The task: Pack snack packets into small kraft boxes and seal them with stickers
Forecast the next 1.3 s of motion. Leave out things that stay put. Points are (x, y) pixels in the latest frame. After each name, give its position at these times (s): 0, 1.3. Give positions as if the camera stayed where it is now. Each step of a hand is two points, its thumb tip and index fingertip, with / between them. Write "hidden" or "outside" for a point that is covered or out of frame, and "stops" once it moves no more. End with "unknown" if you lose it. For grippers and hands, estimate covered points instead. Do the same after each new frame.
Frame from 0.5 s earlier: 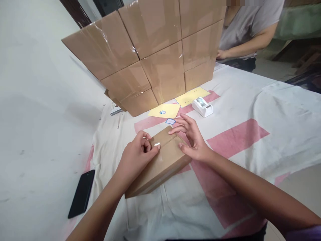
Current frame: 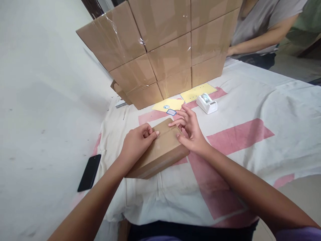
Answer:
small kraft box: (158, 151) (144, 143)
blue-bordered sticker: (172, 112) (169, 143)
left hand: (158, 133)/(151, 138) (137, 157)/(140, 140)
right hand: (175, 134)/(181, 106) (168, 145)/(168, 137)

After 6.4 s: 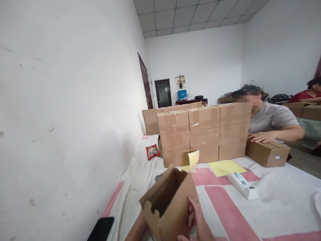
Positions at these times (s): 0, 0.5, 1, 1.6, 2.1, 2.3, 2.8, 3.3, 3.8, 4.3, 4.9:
small kraft box: (171, 204) (192, 223) (205, 231) outside (203, 236) (204, 238) outside (204, 234) (204, 232) (210, 224) (201, 215)
white snack packet: hidden hidden (173, 184) (191, 214) (189, 184) (190, 181) (190, 183) (208, 193) (209, 198) hidden hidden
right hand: (179, 234)/(186, 194) (216, 235)/(218, 207) outside/(223, 238) (222, 235)/(210, 219) (213, 220)/(202, 206) (214, 220)/(201, 205) (220, 229)/(205, 208) (217, 234)/(203, 212) outside/(207, 219) (248, 238)/(250, 213) (226, 209)/(228, 178)

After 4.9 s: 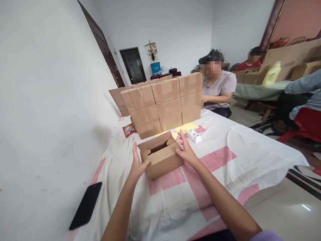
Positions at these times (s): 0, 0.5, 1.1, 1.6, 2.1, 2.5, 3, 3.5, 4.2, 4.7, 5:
small kraft box: (160, 157) (163, 155) (162, 154) (163, 155) (162, 154) (162, 155) (162, 155) (162, 154) (163, 156) (158, 159) (169, 163)
piece of clear tape: hidden hidden hidden hidden hidden hidden hidden hidden hidden (181, 144) (164, 148)
left hand: (148, 159)/(137, 142) (163, 164)/(163, 151) (163, 163)/(162, 151) (163, 163)/(162, 151) (163, 163)/(162, 152) (163, 163)/(162, 152) (163, 164)/(162, 152) (164, 163)/(162, 151) (165, 163)/(162, 151) (158, 164)/(158, 153) (177, 176)/(171, 160)
right hand: (176, 149)/(179, 131) (199, 133)/(198, 134) (193, 132)/(196, 130) (197, 134)/(200, 135) (197, 135)/(200, 137) (196, 135)/(200, 136) (197, 139)/(201, 139) (198, 140)/(197, 139) (196, 137)/(196, 138) (182, 144)/(193, 145) (164, 150)/(172, 145)

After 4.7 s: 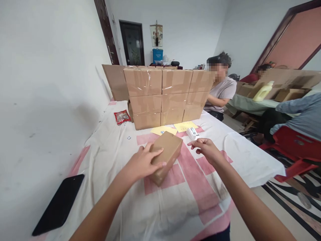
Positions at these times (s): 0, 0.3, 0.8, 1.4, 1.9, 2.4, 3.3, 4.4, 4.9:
small kraft box: (164, 157) (175, 163) (169, 162) (169, 164) (169, 163) (170, 163) (173, 163) stops
piece of clear tape: (190, 144) (171, 146) (161, 151) (162, 153) (163, 154) (164, 154) hidden hidden (165, 153)
left hand: (164, 163)/(163, 150) (185, 179)/(176, 159) (177, 172)/(172, 164) (177, 172)/(172, 160) (177, 172)/(172, 162) (176, 171)/(173, 160) (176, 171)/(173, 161) (178, 172)/(177, 162) (179, 172)/(177, 161)
right hand: (192, 144)/(204, 147) (171, 148)/(183, 144) (168, 153)/(170, 148) (163, 157)/(170, 151) (166, 156)/(170, 149) (166, 156)/(169, 155) (165, 157)/(180, 154) (171, 156)/(184, 154) (169, 153)/(177, 145)

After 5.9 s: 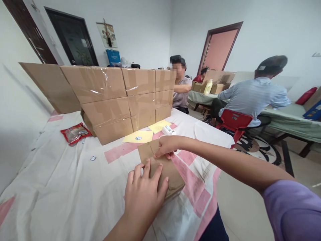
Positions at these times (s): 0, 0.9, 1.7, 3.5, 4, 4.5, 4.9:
small kraft box: (160, 170) (161, 170) (160, 169) (160, 163) (161, 166) (160, 165) (158, 161)
blue-bordered sticker: (93, 158) (93, 158) (93, 158) (93, 158) (93, 158) (102, 150) (110, 144)
left hand: (162, 176)/(160, 166) (161, 176)/(160, 166) (160, 177)/(160, 167) (159, 169)/(161, 165) (106, 147)/(106, 148) (95, 157)/(89, 158) (110, 143)/(110, 146)
right hand: (154, 160)/(165, 157) (150, 160)/(156, 136) (157, 159)/(154, 145) (160, 153)/(155, 139) (162, 146)/(157, 138) stops

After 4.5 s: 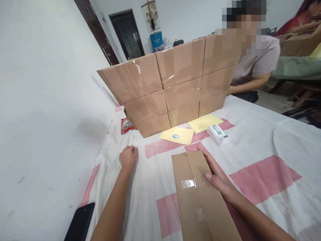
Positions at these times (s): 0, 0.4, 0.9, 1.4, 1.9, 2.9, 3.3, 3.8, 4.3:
small kraft box: (201, 197) (198, 190) (195, 197) (206, 210) (206, 202) (207, 199) (197, 189) (203, 199) (191, 207)
blue-bordered sticker: (143, 146) (148, 142) (201, 162) (209, 165) (216, 169) (219, 171) (219, 166) (219, 165) (212, 170)
left hand: (138, 149)/(134, 149) (147, 142)/(147, 144) (197, 163)/(198, 163) (216, 171)/(210, 172) (212, 167)/(208, 169) (218, 176)/(207, 165) (205, 180)/(193, 156) (198, 216)/(211, 186) (177, 223)/(202, 204)
right hand: (205, 170)/(199, 149) (207, 173)/(199, 149) (204, 182)/(208, 156) (219, 175)/(219, 170) (219, 172)/(221, 175) (223, 172)/(223, 175) (223, 167)/(222, 170) (221, 166)/(218, 167) (215, 172)/(211, 174)

